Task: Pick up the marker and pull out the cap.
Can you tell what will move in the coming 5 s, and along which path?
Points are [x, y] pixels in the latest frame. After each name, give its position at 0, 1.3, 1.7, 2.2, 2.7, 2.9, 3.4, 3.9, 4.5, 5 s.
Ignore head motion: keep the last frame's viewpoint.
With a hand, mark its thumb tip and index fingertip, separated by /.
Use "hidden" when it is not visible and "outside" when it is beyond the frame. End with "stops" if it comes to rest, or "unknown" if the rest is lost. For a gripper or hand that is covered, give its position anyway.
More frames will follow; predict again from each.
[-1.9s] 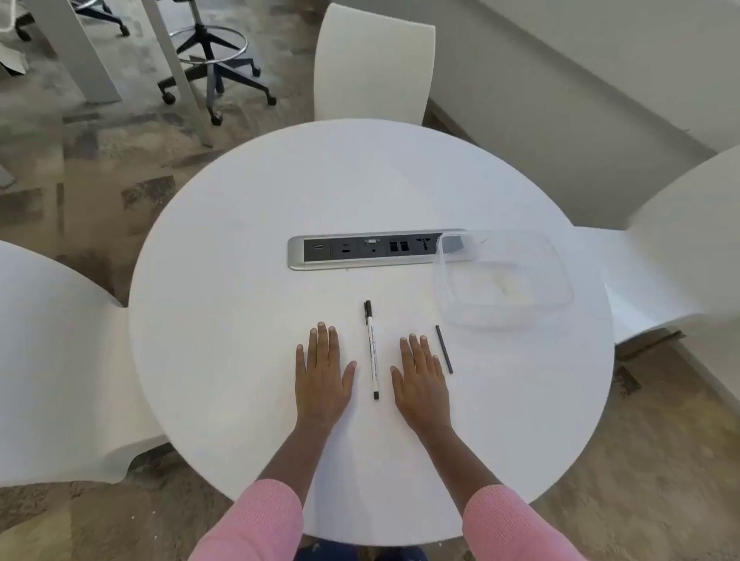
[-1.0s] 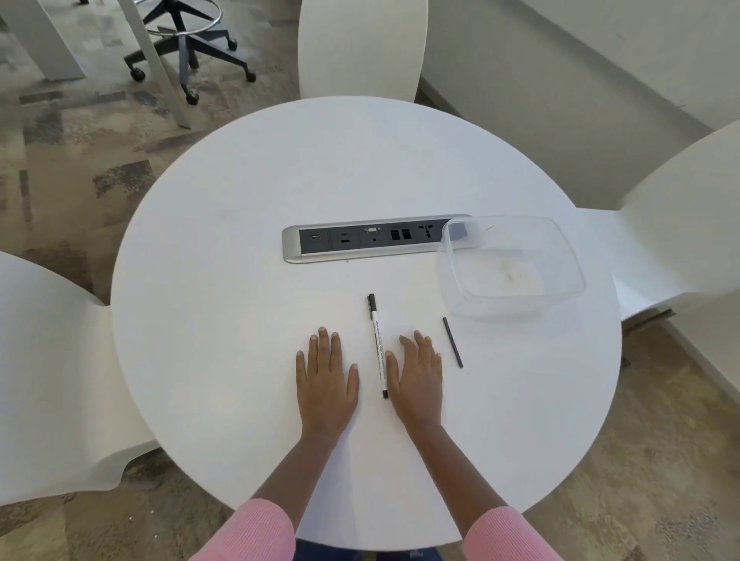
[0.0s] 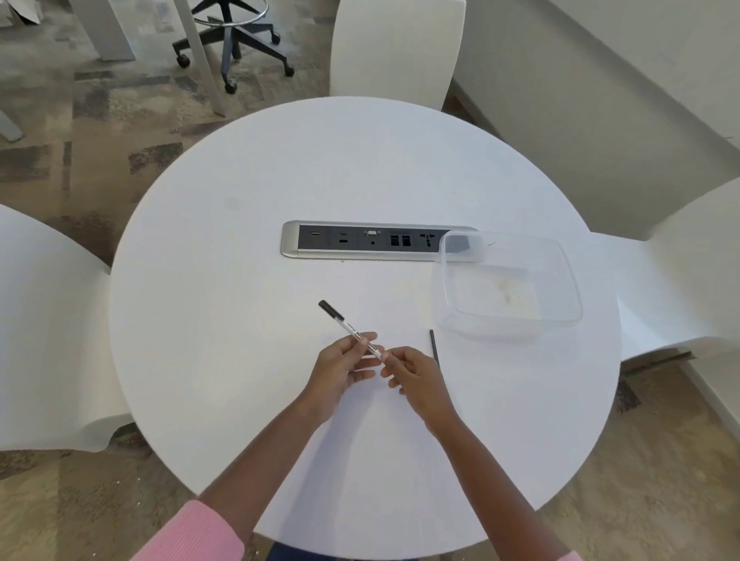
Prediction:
white marker barrel with black top: [351, 330] [345, 333] [341, 326] [337, 327] [338, 330] [338, 327] [343, 317] [337, 315] stops
left hand: [365, 339]/[378, 337] [354, 334]/[360, 327] [354, 326]/[355, 322] [345, 324]/[347, 322] [349, 325]/[350, 328] [349, 323]/[351, 327] [356, 316]/[360, 312] [351, 308]/[354, 313] stops
right hand: [384, 352]/[379, 361] [409, 364]/[398, 379] [418, 365]/[414, 370] [412, 345]/[395, 360] [406, 351]/[399, 355] [407, 348]/[400, 350] [404, 362]/[394, 374] [399, 343]/[408, 359] [402, 348]/[390, 362] [404, 355]/[407, 374]

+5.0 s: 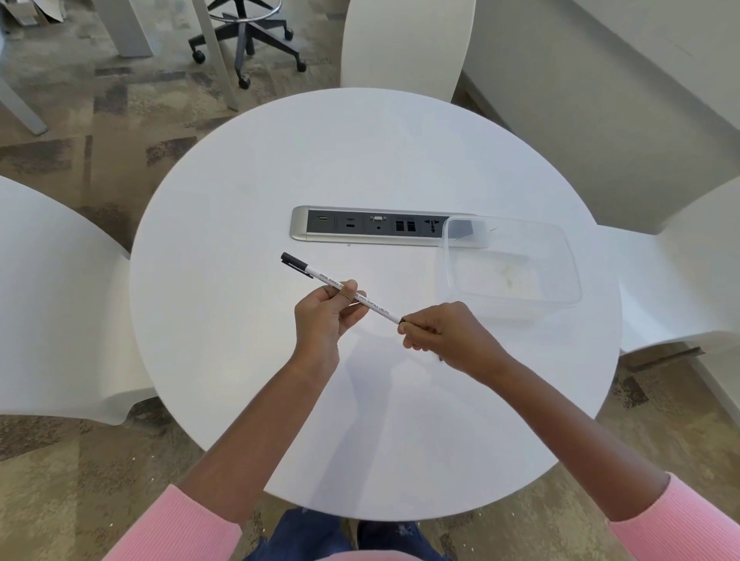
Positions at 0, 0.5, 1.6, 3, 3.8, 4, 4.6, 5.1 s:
left hand: [355, 280]/[356, 287] [352, 274]/[353, 284] [355, 266]/[356, 277] [357, 264]/[358, 277] [360, 269]/[361, 283] stops
right hand: [404, 326]/[407, 344] [401, 314]/[394, 321] [407, 299]/[426, 322] [404, 312]/[408, 334] [407, 318]/[402, 328] [411, 324]/[415, 320] [415, 324]/[406, 331] [408, 332]/[407, 328]

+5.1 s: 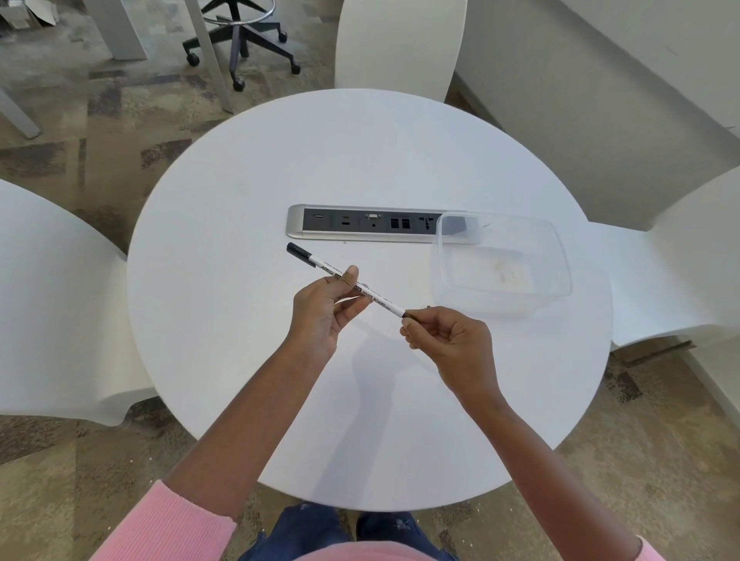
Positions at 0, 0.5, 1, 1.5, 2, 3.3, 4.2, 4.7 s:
white marker barrel with black top: [346, 281] [348, 282] [344, 264] [349, 264] [348, 283] [341, 296] [346, 288] [306, 275]
short black end cap: [407, 317] [408, 321] [400, 308] hidden hidden [397, 332] [402, 320] [404, 314]
left hand: [357, 267]/[358, 280] [360, 270]/[358, 280] [369, 266]/[377, 256] [373, 270]/[377, 269] [371, 285]/[375, 285] [365, 298]/[369, 298] [371, 290]/[375, 290] [336, 277]/[336, 274]
right hand: [403, 324]/[402, 319] [411, 323]/[413, 325] [402, 306]/[395, 313] [404, 309]/[399, 319] [403, 324]/[399, 328] [398, 322]/[387, 337] [400, 317]/[402, 344] [417, 327]/[423, 336]

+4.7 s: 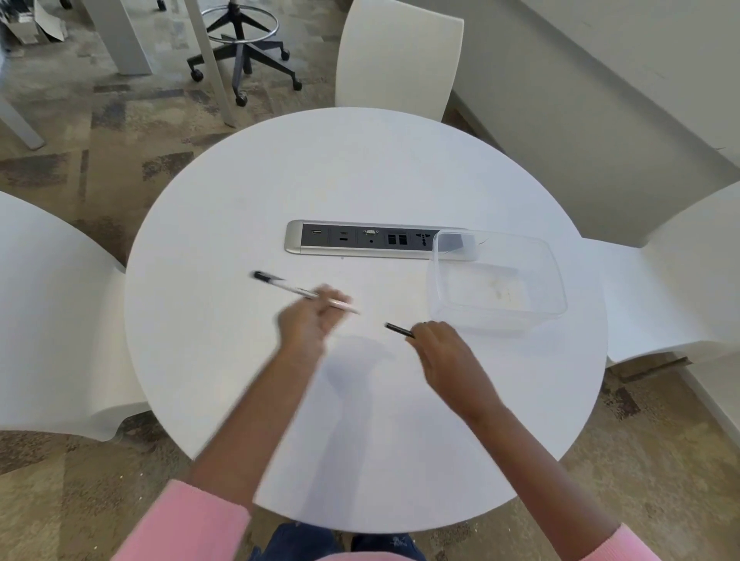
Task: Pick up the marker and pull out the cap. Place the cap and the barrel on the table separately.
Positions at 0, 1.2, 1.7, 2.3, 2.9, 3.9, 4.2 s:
white marker barrel with black top: [303, 291] [319, 311] [322, 317] [371, 320] [427, 315] [425, 334] [400, 328]
short black end cap: [400, 331] [406, 346] [403, 349] hidden hidden hidden [304, 351]
left hand: [333, 294]/[333, 291] [343, 313]/[344, 315] [348, 320]/[350, 321] [378, 325]/[390, 326] [317, 316]/[373, 315] [320, 313]/[366, 314] [309, 311]/[368, 308]
right hand: [412, 345]/[419, 353] [413, 348]/[416, 367] [406, 353]/[406, 351] [368, 343]/[366, 354] [387, 322]/[383, 316] [423, 323]/[416, 326] [382, 330]/[376, 331]

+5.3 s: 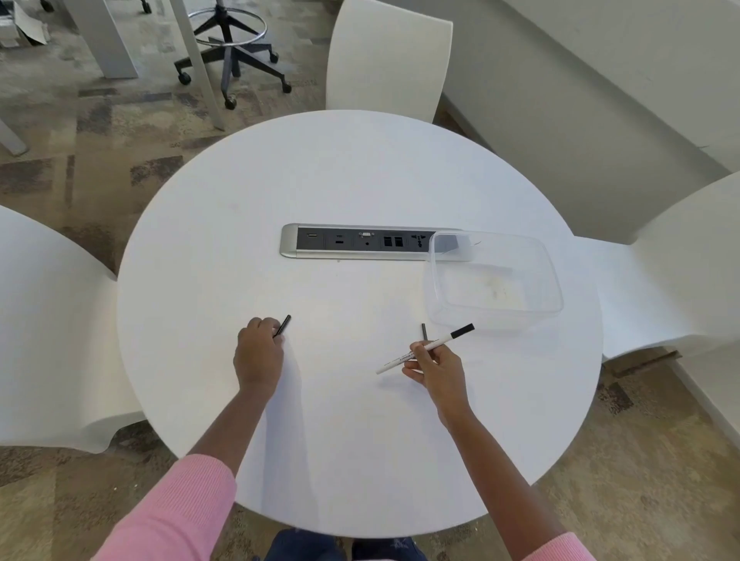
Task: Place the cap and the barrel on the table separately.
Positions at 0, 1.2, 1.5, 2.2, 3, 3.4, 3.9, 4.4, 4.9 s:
white marker barrel with black top: [425, 348] [422, 325] [421, 337] [409, 334] [436, 329] [460, 303] [397, 359] [369, 344] [370, 340]
short black end cap: [282, 326] [319, 336] stops
blue-grey ink cartridge: hidden hidden hidden hidden [394, 347] [412, 340] [420, 348] [418, 366] [407, 384]
left hand: [273, 336]/[274, 329] [323, 341]/[311, 328] [311, 341]/[307, 329] [343, 377]/[300, 324] stops
right hand: [414, 344]/[410, 348] [412, 323]/[406, 328] [424, 328]/[422, 327] [403, 336]/[399, 339] [426, 330]/[419, 331] [447, 300]/[436, 307] [391, 356]/[397, 355] [365, 339]/[373, 338] [369, 353]/[379, 345]

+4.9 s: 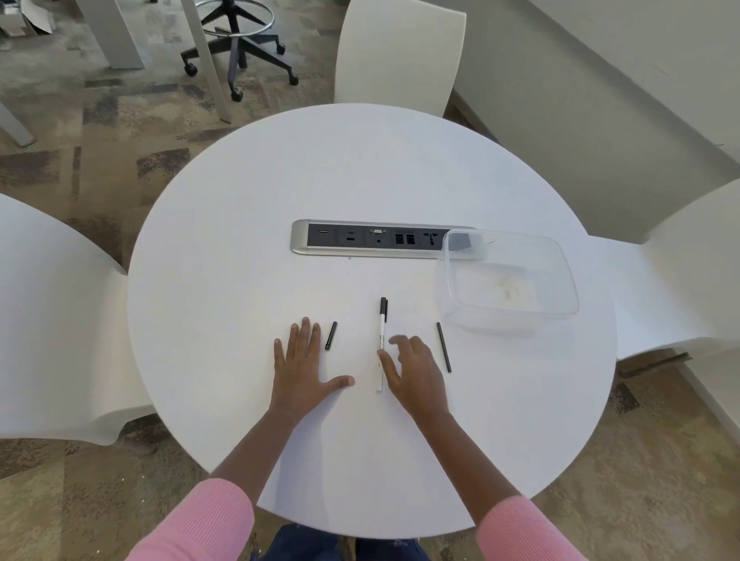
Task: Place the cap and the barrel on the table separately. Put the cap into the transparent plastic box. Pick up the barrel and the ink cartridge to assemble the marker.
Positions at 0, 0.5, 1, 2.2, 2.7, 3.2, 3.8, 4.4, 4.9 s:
white marker barrel with black top: [382, 344] [382, 344] [382, 344] [382, 344] [382, 344] [382, 344] [383, 338] [373, 295] [384, 304]
blue-grey ink cartridge: [419, 384] [408, 402] [424, 372] [488, 292] [486, 304] [486, 304] [486, 304] [486, 304] hidden
black ink cartridge: [444, 347] [444, 347] [444, 347] [444, 347] [444, 347] [444, 347] [443, 341] [451, 329] [463, 297]
left hand: [356, 377]/[313, 323] [356, 378]/[313, 324] [356, 377]/[313, 323] [421, 393]/[401, 352] [392, 357]/[394, 342] [351, 341]/[352, 355] [381, 348]/[370, 349] [383, 298]/[386, 306] [394, 299]/[394, 301]
right hand: [381, 352]/[391, 344] [407, 404]/[409, 402] [426, 373]/[427, 374] [503, 292]/[488, 290] [514, 269]/[499, 266] [450, 332]/[442, 329] [451, 350]/[448, 336] [446, 330]/[455, 311] [461, 295]/[488, 279]

